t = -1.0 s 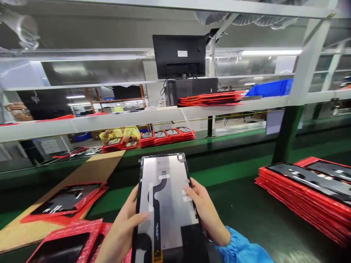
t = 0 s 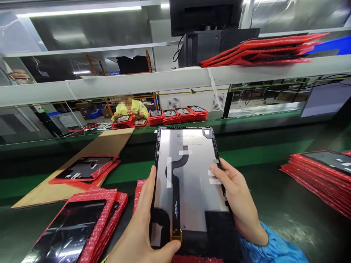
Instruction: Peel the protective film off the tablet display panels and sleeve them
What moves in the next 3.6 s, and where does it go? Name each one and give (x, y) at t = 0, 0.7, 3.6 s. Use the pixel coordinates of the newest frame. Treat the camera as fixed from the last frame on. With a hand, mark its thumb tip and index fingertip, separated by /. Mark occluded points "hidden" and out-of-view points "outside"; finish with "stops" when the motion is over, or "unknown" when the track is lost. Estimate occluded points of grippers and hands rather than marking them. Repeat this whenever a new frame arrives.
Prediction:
tablet display panel with clear film: (189, 191) (191, 191) (177, 183)
left hand: (176, 231)/(148, 172) (185, 222)/(159, 167) (155, 193)/(134, 162)
right hand: (209, 164)/(205, 157) (209, 163)/(204, 157) (218, 195)/(203, 172)

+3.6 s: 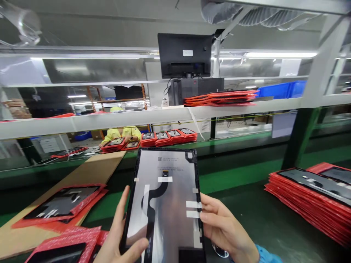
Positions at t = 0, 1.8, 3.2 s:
tablet display panel with clear film: (165, 208) (174, 216) (142, 222)
left hand: (144, 221)/(125, 190) (130, 221)/(130, 227) (89, 213)/(93, 210)
right hand: (199, 217)/(186, 195) (212, 249)/(182, 201) outside/(154, 245)

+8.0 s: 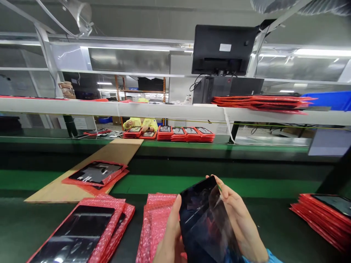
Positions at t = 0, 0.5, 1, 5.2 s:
tablet display panel with clear film: (208, 226) (210, 228) (213, 231) (200, 223)

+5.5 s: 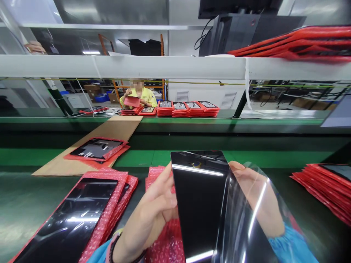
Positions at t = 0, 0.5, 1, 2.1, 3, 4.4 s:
tablet display panel with clear film: (207, 212) (209, 221) (209, 220) (192, 245) hidden hidden
red bubble-wrap sleeve: (167, 230) (167, 230) (167, 230) (200, 245) hidden hidden
left hand: (178, 197)/(177, 161) (180, 191)/(179, 156) (179, 193)/(179, 158) (153, 218)/(145, 229) unknown
right hand: (234, 169)/(236, 166) (233, 169)/(241, 170) (232, 168)/(232, 166) (212, 182)/(211, 167) (245, 193)/(239, 188) unknown

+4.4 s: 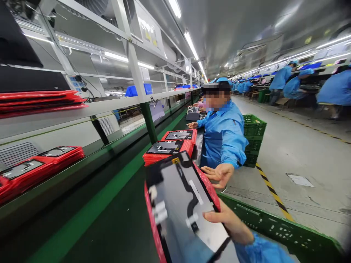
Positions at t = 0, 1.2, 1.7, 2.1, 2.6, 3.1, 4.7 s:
tablet display panel with clear film: (185, 212) outside outside outside hidden hidden hidden
red bubble-wrap sleeve: (181, 208) (139, 223) outside outside hidden hidden hidden
right hand: (206, 215)/(197, 198) (168, 239)/(158, 243) unknown

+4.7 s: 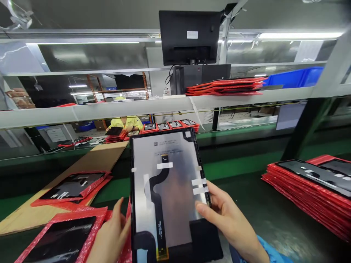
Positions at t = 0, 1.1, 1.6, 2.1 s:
tablet display panel with clear film: (171, 196) (164, 202) (171, 199) (148, 196)
left hand: (130, 213)/(130, 202) (173, 244)/(188, 238) (131, 201)/(129, 204) (100, 198)/(104, 194)

